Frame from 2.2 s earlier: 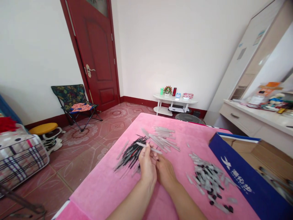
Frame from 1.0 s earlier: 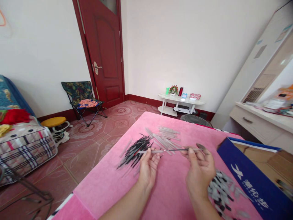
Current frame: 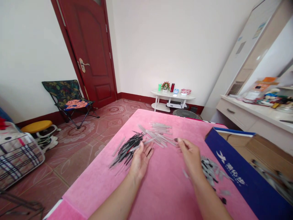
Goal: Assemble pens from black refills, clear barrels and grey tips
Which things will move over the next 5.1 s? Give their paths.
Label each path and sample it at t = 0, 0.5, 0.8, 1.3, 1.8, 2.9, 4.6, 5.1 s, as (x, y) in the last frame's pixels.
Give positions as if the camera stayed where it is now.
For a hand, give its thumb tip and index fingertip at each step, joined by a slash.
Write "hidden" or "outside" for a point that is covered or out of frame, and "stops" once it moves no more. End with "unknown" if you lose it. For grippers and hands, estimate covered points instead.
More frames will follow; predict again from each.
clear pen barrel: (143, 145) (147, 147) (148, 147) (151, 149) (152, 150) (152, 150) (152, 151) (148, 148)
left hand: (142, 144)/(145, 140) (149, 147)/(152, 144) (150, 147)/(152, 145) (152, 149)/(155, 147) (152, 149)/(155, 150) (153, 149)/(155, 149) (155, 150)/(156, 150) (150, 147)/(152, 147)
right hand: (179, 141)/(176, 140) (193, 172)/(192, 170) (186, 171)/(183, 169) (173, 149)/(170, 147) (175, 157)/(173, 153) (172, 150)/(171, 143) outside (169, 142)/(168, 140)

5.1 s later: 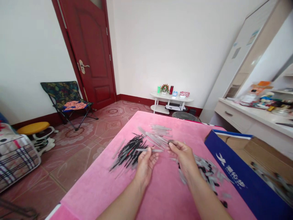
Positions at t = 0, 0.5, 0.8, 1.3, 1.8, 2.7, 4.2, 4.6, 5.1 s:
clear pen barrel: (149, 150) (149, 150) (150, 150) (150, 151) (152, 152) (151, 152) (164, 156) (165, 159) (163, 160)
black pen end plug: (168, 143) (165, 150) (164, 151) (164, 151) hidden hidden hidden hidden hidden
translucent grey pen cap: hidden hidden hidden hidden hidden hidden (178, 146) (176, 150) (173, 154)
left hand: (151, 149)/(153, 149) (150, 149)/(152, 149) (151, 149)/(152, 149) (153, 151)/(154, 150) (154, 152)/(155, 150) (153, 152)/(155, 151) (164, 159)/(165, 155) (165, 160)/(167, 158) (163, 162)/(166, 162)
right hand: (170, 144)/(169, 142) (167, 151)/(168, 149) (166, 152)/(167, 150) (166, 151)/(167, 153) (168, 150)/(168, 160) (165, 152)/(167, 161) (181, 148)/(177, 146) (179, 152)/(176, 154) (174, 153)/(174, 159)

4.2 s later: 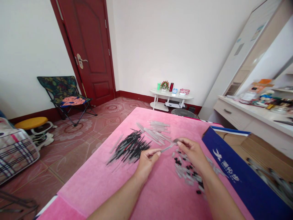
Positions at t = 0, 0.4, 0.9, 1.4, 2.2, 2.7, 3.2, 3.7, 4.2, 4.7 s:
clear pen barrel: (161, 151) (162, 154) (160, 155) (165, 159) hidden hidden hidden hidden hidden hidden
translucent grey pen cap: (175, 141) (173, 145) (170, 149) (175, 156) hidden hidden hidden hidden hidden hidden
left hand: (161, 153)/(162, 150) (162, 154)/(164, 153) (159, 157)/(163, 156) (164, 161)/(168, 160) (165, 160)/(170, 161) (161, 154)/(163, 161) (158, 151)/(159, 153) (140, 142)/(143, 140) (141, 142)/(143, 140) (143, 142)/(145, 141)
right hand: (178, 143)/(175, 142) (176, 147)/(173, 149) (171, 148)/(171, 154) (175, 154)/(179, 164) unknown

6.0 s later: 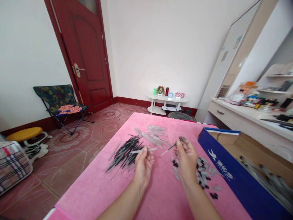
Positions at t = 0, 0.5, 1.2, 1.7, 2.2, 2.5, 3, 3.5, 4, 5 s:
clear pen barrel: (144, 150) (142, 149) (150, 153) (144, 150) (147, 152) stops
black pen refill: (171, 148) (163, 151) (161, 157) hidden hidden hidden hidden hidden hidden hidden
left hand: (147, 149)/(148, 148) (145, 147)/(148, 148) (153, 152)/(156, 154) (146, 150)/(147, 148) (150, 151)/(151, 150) (151, 152)/(153, 151) (151, 152)/(154, 151) stops
right hand: (178, 142)/(178, 139) (168, 153)/(165, 155) (167, 163)/(163, 153) (179, 154)/(178, 154) (175, 160)/(175, 161) (168, 152)/(168, 151) (165, 154)/(165, 152) (165, 153)/(165, 152) (163, 151)/(163, 155) (162, 153)/(164, 158)

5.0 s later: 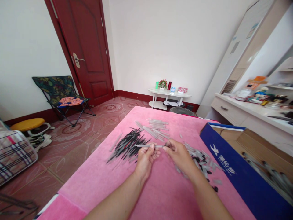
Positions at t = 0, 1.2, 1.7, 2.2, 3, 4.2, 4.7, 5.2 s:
clear pen barrel: (150, 145) (155, 141) (158, 145) (160, 147) (162, 148) (164, 148) (256, 135) hidden
translucent grey pen cap: hidden hidden hidden hidden (176, 141) (172, 142) (264, 118) hidden
left hand: (154, 145)/(156, 146) (156, 145)/(158, 143) (159, 148)/(160, 143) (160, 149)/(162, 146) (162, 151)/(165, 148) (163, 151)/(167, 152) (157, 147)/(163, 147) (155, 146)/(160, 152)
right hand: (164, 147)/(166, 152) (182, 156)/(181, 155) (184, 158)/(182, 156) (186, 152)/(183, 151) (179, 140)/(178, 140) (169, 141)/(169, 145) (251, 123)/(259, 130) (191, 143)/(189, 144)

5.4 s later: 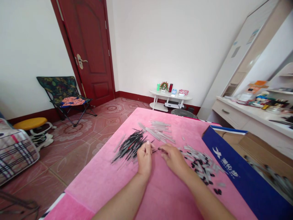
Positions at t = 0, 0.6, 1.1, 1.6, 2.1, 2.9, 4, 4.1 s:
black pen refill: (154, 152) (154, 152) (161, 150) (159, 141) (163, 149) (164, 149) (163, 143) (163, 144)
left hand: (150, 143)/(155, 150) (150, 143)/(155, 146) (161, 152)/(164, 151) (161, 147)/(162, 148) (156, 148)/(158, 145) (156, 147)/(155, 151) (160, 151)/(162, 151) (162, 149)/(164, 149)
right hand: (164, 153)/(159, 150) (161, 150)/(158, 151) (170, 148)/(167, 146) (184, 158)/(185, 159) (181, 159)/(183, 160) (168, 157)/(170, 157) (171, 150)/(169, 150) (169, 151)/(168, 152)

